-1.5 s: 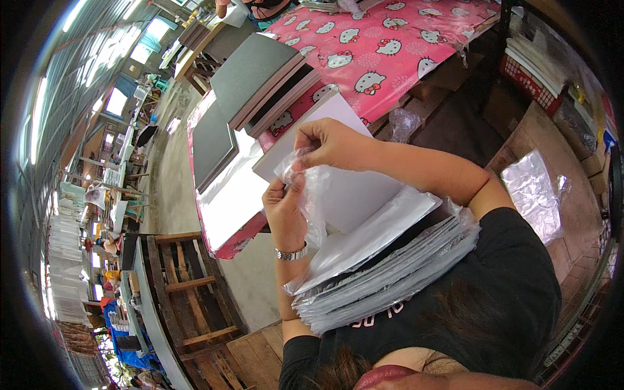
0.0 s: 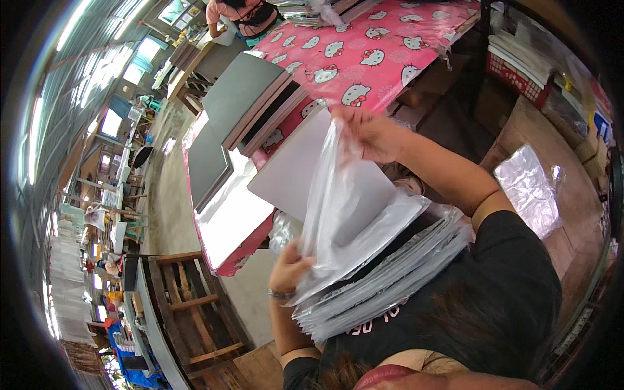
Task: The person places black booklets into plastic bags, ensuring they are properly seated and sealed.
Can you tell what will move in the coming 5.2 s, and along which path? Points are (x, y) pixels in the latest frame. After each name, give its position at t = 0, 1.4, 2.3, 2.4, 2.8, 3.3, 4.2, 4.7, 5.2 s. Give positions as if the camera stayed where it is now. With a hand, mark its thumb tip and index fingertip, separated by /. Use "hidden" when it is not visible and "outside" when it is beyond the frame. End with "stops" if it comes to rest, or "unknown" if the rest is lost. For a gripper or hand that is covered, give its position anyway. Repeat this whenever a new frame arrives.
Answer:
clear plastic bag: (327, 195) (324, 204) (345, 221) (363, 246) (369, 244) stops
thin black and white booklet: (322, 175) (347, 205) (345, 221) (363, 246) (369, 244) stops
clear plastic bag: hidden hidden hidden (293, 254) (292, 218) (295, 213) (310, 220) (332, 207) (284, 218)
left hand: (300, 257)/(301, 239) (267, 234)/(268, 230) (286, 245)/(283, 236) (277, 240)/(273, 229) (288, 211)/(270, 186) (298, 197)/(272, 179) (282, 210)/(283, 215) (295, 252)/(291, 235) (247, 251)/(248, 233)
right hand: (347, 172)/(347, 175) (366, 148)/(350, 136) (377, 195)/(369, 203) (379, 213)/(371, 216) (296, 196)/(272, 174) (293, 161)/(291, 163) (309, 194)/(316, 197) (343, 137)/(347, 150) (345, 155)/(351, 156)

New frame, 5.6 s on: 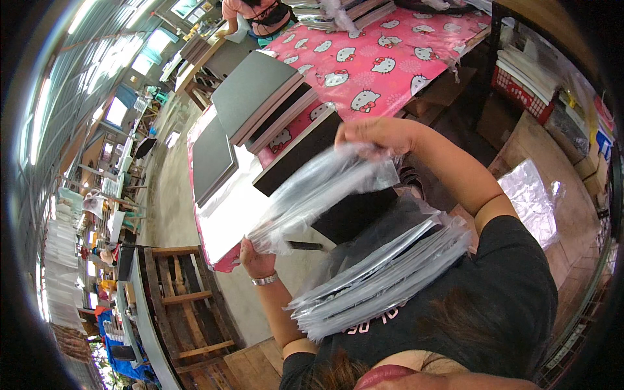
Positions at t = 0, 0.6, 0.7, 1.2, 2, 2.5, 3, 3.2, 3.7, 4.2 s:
clear plastic bag: (317, 193) (317, 186) (326, 196) (364, 236) (374, 246) stops
thin black and white booklet: (330, 180) (341, 199) (342, 206) (364, 236) (374, 246) stops
clear plastic bag: hidden hidden hidden hidden hidden (235, 210) (237, 208) (308, 229) (304, 191) (320, 201)
left hand: (251, 243)/(259, 224) (266, 224)/(257, 211) (267, 240)/(267, 233) (331, 257)/(333, 258) (258, 219)/(252, 217) (230, 212)/(227, 213) (298, 212)/(268, 199) (312, 222)/(291, 208) (277, 175)/(296, 166) (282, 171)/(301, 172)
right hand: (353, 144)/(338, 142) (365, 146)/(348, 134) (378, 160)/(365, 149) (400, 195)/(393, 195) (381, 221)/(362, 215) (372, 184)/(345, 174) (300, 213)/(253, 191) (299, 189)/(287, 182) (294, 169)/(299, 162) (300, 168)/(314, 162)

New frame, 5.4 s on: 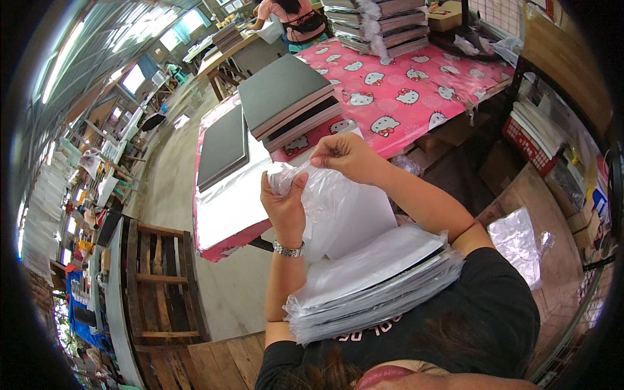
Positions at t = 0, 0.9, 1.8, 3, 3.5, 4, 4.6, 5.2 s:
clear plastic bag: (322, 205) (349, 202) (321, 228) (337, 221) (348, 233) (369, 260) (374, 261) (374, 261)
thin black and white booklet: (349, 200) (349, 200) (349, 200) (358, 218) (348, 233) (369, 260) stops
clear plastic bag: hidden hidden hidden hidden hidden (287, 266) (313, 220) (322, 225)
left hand: (301, 173)/(290, 173) (284, 232)/(289, 233) (247, 237)/(257, 228) (276, 241)/(279, 235) (311, 258)/(312, 254) (271, 246)/(273, 235) (306, 214)/(290, 174) (307, 207)/(299, 191)
right hand: (313, 165)/(315, 164) (357, 180)/(365, 189) (377, 205)/(365, 202) (401, 197)/(390, 189) (402, 219)/(396, 218) (383, 232)/(370, 238) (329, 191)/(315, 164) (315, 183)/(316, 188)

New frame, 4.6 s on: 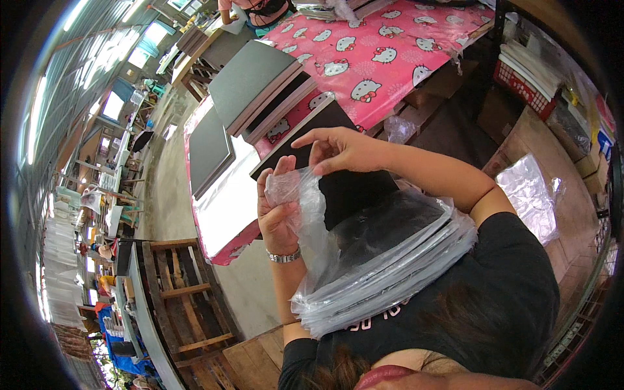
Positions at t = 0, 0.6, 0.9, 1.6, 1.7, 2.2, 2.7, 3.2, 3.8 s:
clear plastic bag: (304, 210) (316, 212) (322, 214) (318, 204) (344, 184) (322, 180) (322, 171) (321, 186) (350, 219)
thin black and white booklet: (331, 175) (331, 175) (331, 175) (331, 175) (331, 175) (331, 175) (331, 175) (345, 198) (350, 219)
left hand: (295, 205)/(270, 168) (297, 197)/(285, 182) (277, 230)/(279, 225) (279, 260)/(283, 247) (298, 253)/(300, 240) (278, 241)/(276, 224) (255, 215)/(260, 204) (263, 226)/(253, 210) (323, 240)/(328, 242)
right hand: (314, 176)/(295, 150) (297, 171)/(300, 175) (342, 167)/(337, 176) (348, 156)/(348, 162) (342, 129)/(344, 141) (349, 141)/(346, 145) (359, 119)/(341, 105) (369, 140)/(357, 134) (397, 180)/(392, 182)

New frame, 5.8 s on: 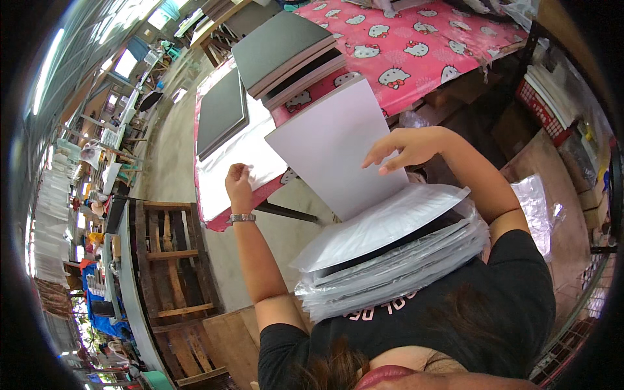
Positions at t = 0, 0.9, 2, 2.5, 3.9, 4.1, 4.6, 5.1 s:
clear plastic bag: (249, 166) (311, 177) (355, 165) (324, 218) (343, 131) (329, 118) (360, 182) (377, 220)
thin black and white booklet: (339, 148) (339, 148) (339, 148) (339, 148) (339, 148) (360, 147) (374, 182) (377, 220)
left hand: (247, 169)/(248, 168) (258, 179)/(250, 170) (325, 142)/(309, 139) (264, 200)/(287, 192) (259, 168)/(264, 162) (270, 156)/(264, 143) (291, 198)/(294, 201) (345, 240)/(346, 241)
right hand: (380, 174)/(366, 166) (378, 132)/(360, 112) (333, 116)/(338, 119) (409, 189)/(395, 194) (388, 102)/(373, 85) (374, 98)/(359, 78) (424, 149)/(407, 137) (420, 183)/(416, 183)

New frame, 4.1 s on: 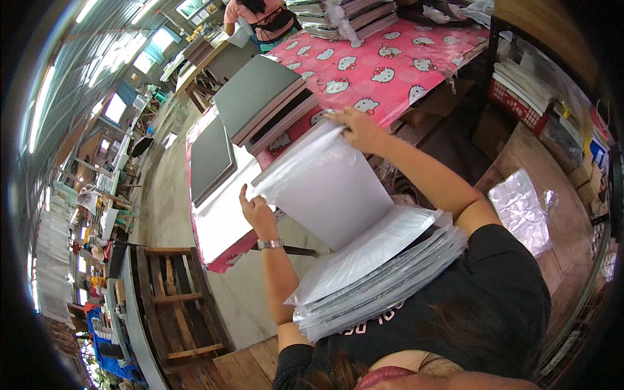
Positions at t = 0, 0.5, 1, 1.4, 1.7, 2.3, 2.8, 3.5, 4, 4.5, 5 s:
clear plastic bag: (302, 161) (338, 215) (367, 246) stops
thin black and white booklet: (330, 185) (346, 214) (367, 246) stops
clear plastic bag: hidden hidden hidden hidden (233, 211) (259, 214) (307, 190) (337, 192) (328, 191) (334, 208) (324, 207)
left hand: (257, 201)/(250, 189) (280, 238)/(283, 240) (341, 270)/(342, 271) (252, 224)/(249, 222) (242, 214)/(240, 213) (324, 223)/(303, 219) (251, 220)/(253, 205) (298, 233)/(291, 201) (281, 200)/(284, 195) (298, 204)/(291, 190) (300, 195)/(282, 180)
right hand: (343, 133)/(326, 117) (393, 174)/(377, 166) (404, 204)/(401, 204) (379, 184)/(371, 183) (373, 181)/(366, 178) (322, 230)/(289, 204) (329, 144)/(332, 152) (351, 131)/(350, 150) (348, 134)/(349, 150) (321, 188)/(310, 170) (301, 176)/(303, 173)

